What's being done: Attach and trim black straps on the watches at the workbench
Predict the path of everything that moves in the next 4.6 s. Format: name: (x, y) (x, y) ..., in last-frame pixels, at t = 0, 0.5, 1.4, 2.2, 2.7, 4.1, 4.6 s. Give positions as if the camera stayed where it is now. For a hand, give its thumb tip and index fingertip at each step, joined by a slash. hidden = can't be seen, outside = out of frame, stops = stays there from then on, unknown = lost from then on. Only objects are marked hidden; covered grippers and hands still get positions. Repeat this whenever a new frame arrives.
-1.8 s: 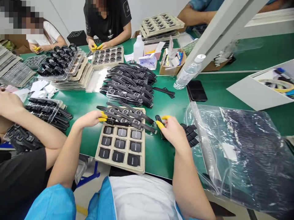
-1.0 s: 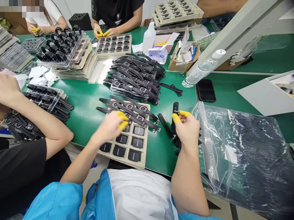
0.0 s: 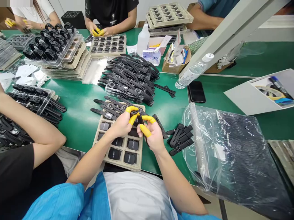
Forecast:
black watch strap pieces: (142, 126) (141, 134) (145, 133) (143, 134) (143, 135) (140, 133) (140, 133)
black square watch case: (135, 114) (137, 121) (138, 121) (137, 121) (135, 121) (140, 122) (139, 125)
left hand: (134, 117)/(136, 110) (131, 123)/(143, 117) (135, 124)/(142, 119) (135, 123)/(141, 119) (139, 124)/(140, 121) (137, 125)/(147, 118) (138, 126)/(144, 122)
right hand: (140, 125)/(142, 120) (138, 125)/(138, 129) (142, 121)/(143, 127) (141, 121)/(141, 127) (142, 125)/(136, 128) (143, 122)/(143, 128) (143, 123)/(144, 129)

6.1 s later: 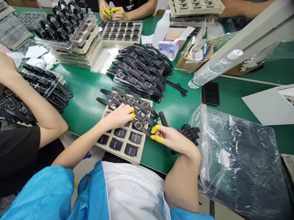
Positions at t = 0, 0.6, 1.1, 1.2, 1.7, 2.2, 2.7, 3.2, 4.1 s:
black watch strap pieces: (164, 121) (167, 121) (182, 112) (184, 107) (159, 126) (159, 125) (157, 126) (156, 126) (154, 128)
black square watch case: hidden (124, 120) (142, 103) (150, 103) (153, 112) (154, 116) (153, 118) stops
left hand: (130, 117)/(130, 118) (122, 124)/(122, 124) (142, 107)/(143, 104) (150, 107)/(151, 103) (151, 115)/(159, 110) (149, 118)/(161, 113) (152, 120)/(157, 117) (152, 121)/(155, 116) (153, 118)/(156, 116)
right hand: (151, 135)/(153, 135) (166, 127)/(170, 127) (176, 112)/(179, 110) (176, 114)/(180, 110) (159, 117)/(156, 123) (158, 116)/(156, 125) (156, 116)/(157, 129) (156, 117)/(157, 130) (154, 116)/(155, 132)

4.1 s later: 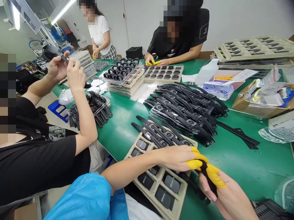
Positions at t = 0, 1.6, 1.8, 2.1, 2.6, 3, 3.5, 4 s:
black watch strap pieces: (209, 181) hidden (211, 179) (209, 181) (212, 176) (211, 177) (196, 157) (172, 165)
black square watch case: (202, 164) (167, 126) (180, 140) (203, 166) (207, 165) (205, 165) (183, 145) (155, 143)
left hand: (203, 166)/(207, 163) (180, 125)/(173, 123) unknown

